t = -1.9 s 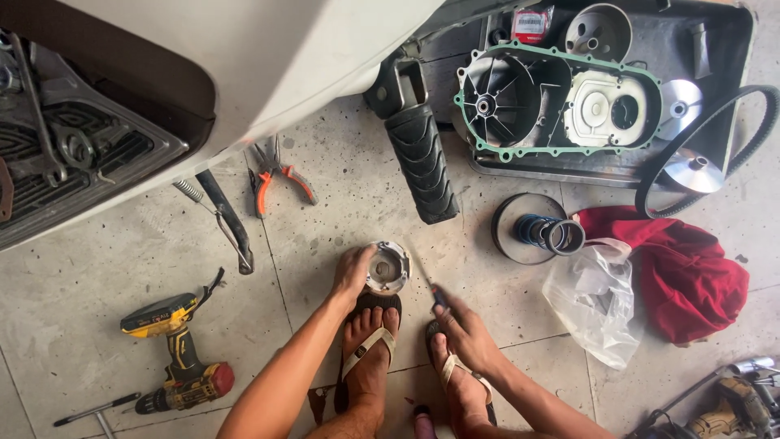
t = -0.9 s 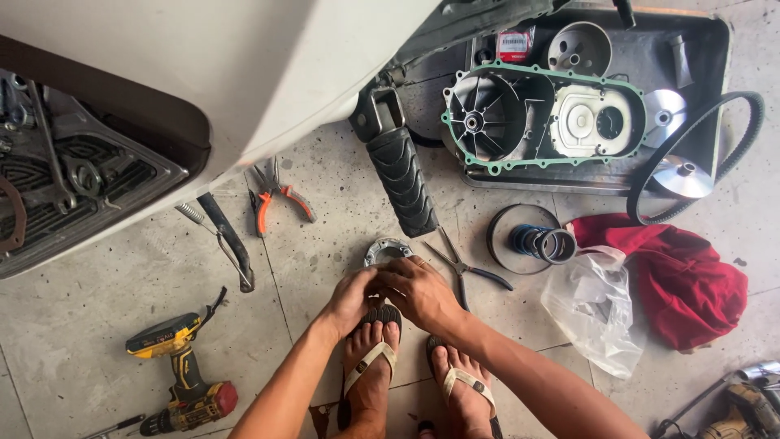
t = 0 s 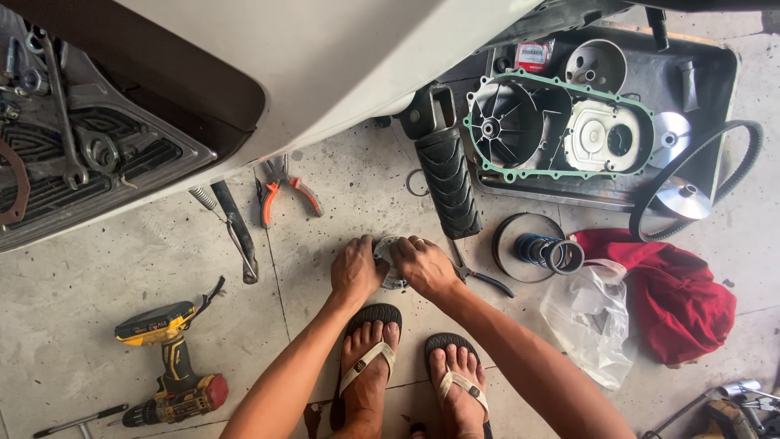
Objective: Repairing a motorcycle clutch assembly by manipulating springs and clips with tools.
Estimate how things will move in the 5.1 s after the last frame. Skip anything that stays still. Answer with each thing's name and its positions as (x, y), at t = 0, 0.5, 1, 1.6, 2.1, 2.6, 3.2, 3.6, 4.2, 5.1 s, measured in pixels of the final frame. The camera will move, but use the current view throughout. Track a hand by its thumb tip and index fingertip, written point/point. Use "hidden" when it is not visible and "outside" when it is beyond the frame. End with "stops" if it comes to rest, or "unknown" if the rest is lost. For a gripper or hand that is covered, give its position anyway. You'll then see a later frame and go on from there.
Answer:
round metal clutch shoe assembly: (390, 262) (390, 276) (387, 280) (391, 265) (393, 269) (395, 268) (396, 268) (395, 268) (387, 266) (388, 272)
dark-handled long-nose pliers: (464, 271) (464, 271) (472, 282) (411, 299) (406, 302) (413, 301) (415, 302) (418, 301) (409, 310) (416, 292)
left hand: (384, 262)/(372, 249) (384, 271)/(380, 259) (376, 264)/(382, 259) (367, 251)/(370, 256) (369, 255)/(375, 259) (370, 257)/(381, 252) (374, 252)/(383, 259) (377, 254)/(382, 257) (369, 252)/(376, 257) (352, 252)/(370, 264)
right hand: (398, 254)/(397, 252) (416, 259)/(411, 255) (478, 321)/(483, 279) (447, 350)/(414, 332) (439, 355)/(402, 335) (451, 345)/(424, 332) (447, 343)/(430, 338) (450, 341)/(433, 339) (428, 328)/(414, 324) (433, 328)/(426, 303)

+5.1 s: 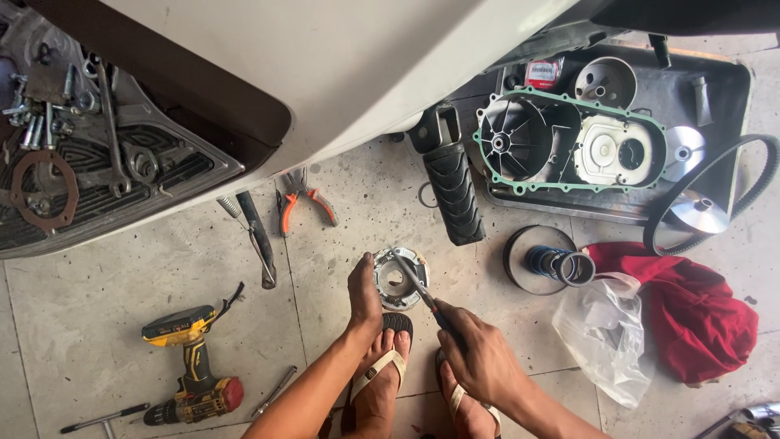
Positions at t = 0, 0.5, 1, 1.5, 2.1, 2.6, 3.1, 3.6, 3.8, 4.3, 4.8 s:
round metal clutch shoe assembly: (400, 278) (381, 262) (413, 266) (413, 266) (413, 266) (413, 266) (413, 266) (409, 265) (409, 266) (405, 270) (400, 274)
dark-handled long-nose pliers: (427, 296) (472, 284) (442, 281) (410, 271) (415, 257) (487, 284) stops
left hand: (365, 258)/(383, 270) (362, 262)/(363, 264) (378, 272)/(392, 271) (393, 245)/(420, 252) (401, 254)/(407, 260) (425, 324)/(434, 309) (429, 308)/(429, 297) (401, 262)/(388, 238) (399, 261)/(392, 244) (399, 269)/(394, 252) (383, 259)/(394, 249)
right hand: (443, 332)/(436, 307) (469, 310)/(463, 311) (435, 320)/(436, 294) (409, 307)/(406, 275) (411, 295)/(411, 264) (475, 314)/(500, 287) (439, 308)/(438, 302) (419, 256)/(422, 251) (415, 254)/(416, 252) (417, 260)/(417, 249) (487, 337)/(505, 306)

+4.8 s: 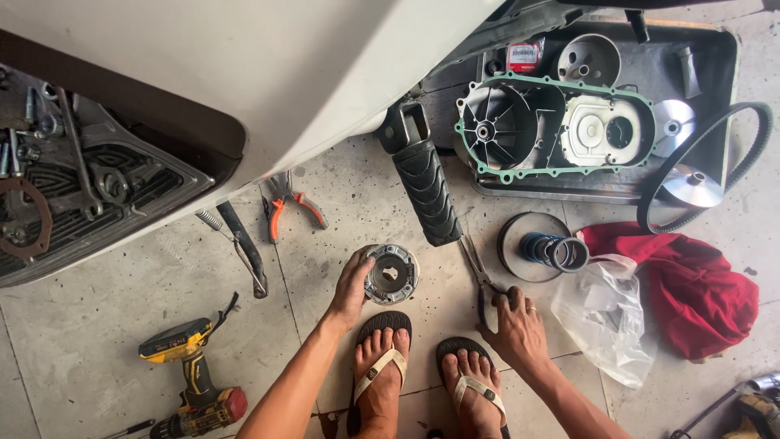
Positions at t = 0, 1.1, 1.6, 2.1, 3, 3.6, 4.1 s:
dark-handled long-nose pliers: (483, 279) (406, 296) (409, 301) (413, 304) (408, 297) (420, 288) (420, 293)
left hand: (370, 261)/(381, 249) (367, 258)/(381, 251) (365, 257)/(379, 260) (366, 262)/(380, 244) (377, 255)/(381, 250) (354, 255)/(375, 252) (349, 251)/(373, 255)
right hand: (483, 331)/(499, 298) (446, 349)/(411, 330) (450, 346)/(428, 336) (453, 346)/(431, 339) (437, 344)/(425, 332) (431, 326)/(434, 298) (435, 334)/(440, 299)

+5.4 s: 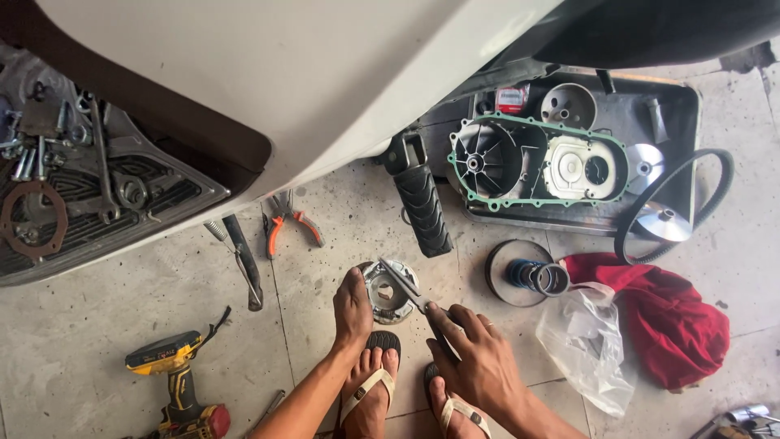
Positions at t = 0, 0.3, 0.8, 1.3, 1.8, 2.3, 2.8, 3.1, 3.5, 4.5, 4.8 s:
dark-handled long-nose pliers: (419, 301) (418, 302) (413, 303) (414, 302) (410, 318) (405, 319) (409, 318) (410, 319) (411, 318) (429, 314) (457, 298)
right hand: (434, 342)/(429, 306) (433, 344)/(428, 306) (428, 344)/(421, 307) (432, 345)/(423, 305) (458, 366)/(410, 329) (445, 363)/(404, 328) (449, 357)/(407, 327) (454, 355)/(408, 326) (454, 356)/(414, 331) (439, 354)/(434, 308) (454, 323)/(464, 294)

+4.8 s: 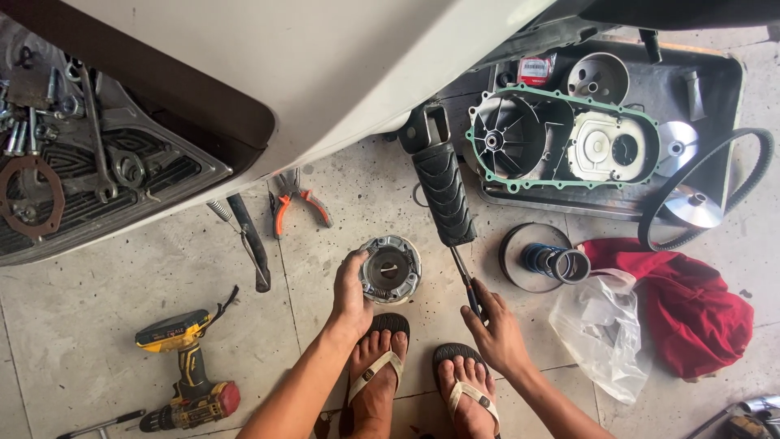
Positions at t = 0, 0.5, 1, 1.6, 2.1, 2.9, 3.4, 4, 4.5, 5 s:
round metal clutch shoe assembly: (389, 270) (397, 274) (397, 276) (394, 275) (395, 272) (401, 273) (408, 275) (397, 272) (388, 257) (387, 260)
dark-handled long-nose pliers: (469, 284) (430, 289) (432, 286) (455, 294) (491, 293) (486, 298) (485, 302) (480, 301) (466, 298) (436, 310)
left hand: (360, 256)/(370, 253) (359, 251)/(373, 247) (360, 255)/(376, 252) (360, 249)/(378, 255) (366, 254)/(380, 256) (385, 263)/(384, 253) (402, 276)/(388, 245) (394, 267)/(377, 251) (388, 270)/(366, 254) (387, 274)/(362, 250)
right hand: (465, 309)/(476, 280) (447, 330)/(440, 294) (451, 328)/(443, 291) (467, 336)/(467, 294) (492, 316)/(496, 295) (481, 332)/(495, 298) (480, 334)/(492, 299) (477, 336)/(488, 300) (469, 340)/(468, 298) (448, 350)/(437, 312)

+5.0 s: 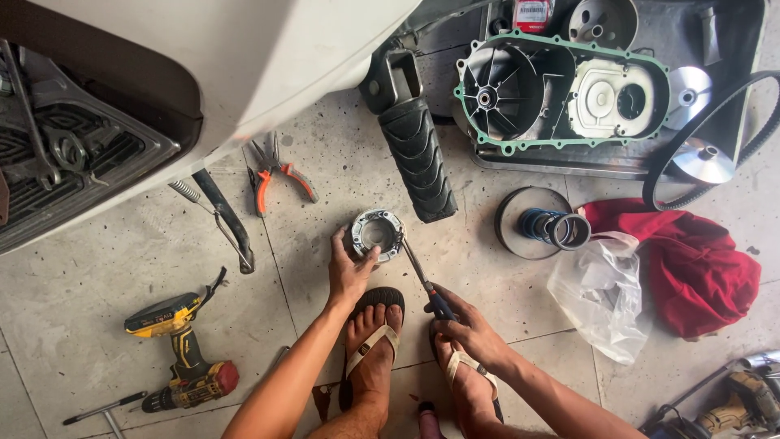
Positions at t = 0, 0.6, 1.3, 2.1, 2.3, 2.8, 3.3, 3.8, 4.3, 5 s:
round metal clutch shoe assembly: (377, 235) (388, 238) (390, 236) (393, 232) (395, 231) (404, 232) stops
dark-handled long-nose pliers: (428, 285) (417, 262) (418, 252) (420, 241) stops
left hand: (376, 250)/(349, 226) (375, 223)/(366, 236) (377, 217)/(379, 212) (388, 212)/(381, 213) (388, 211)/(381, 213) (397, 212)/(386, 214) stops
right hand: (440, 326)/(430, 287) (426, 293)/(422, 264) (429, 272)/(422, 258) (436, 239)/(420, 246) (433, 241)/(420, 249) (435, 244)/(428, 256) (433, 245)/(431, 257) (433, 244)/(430, 259) (433, 249)/(429, 263) (431, 252)/(428, 264)

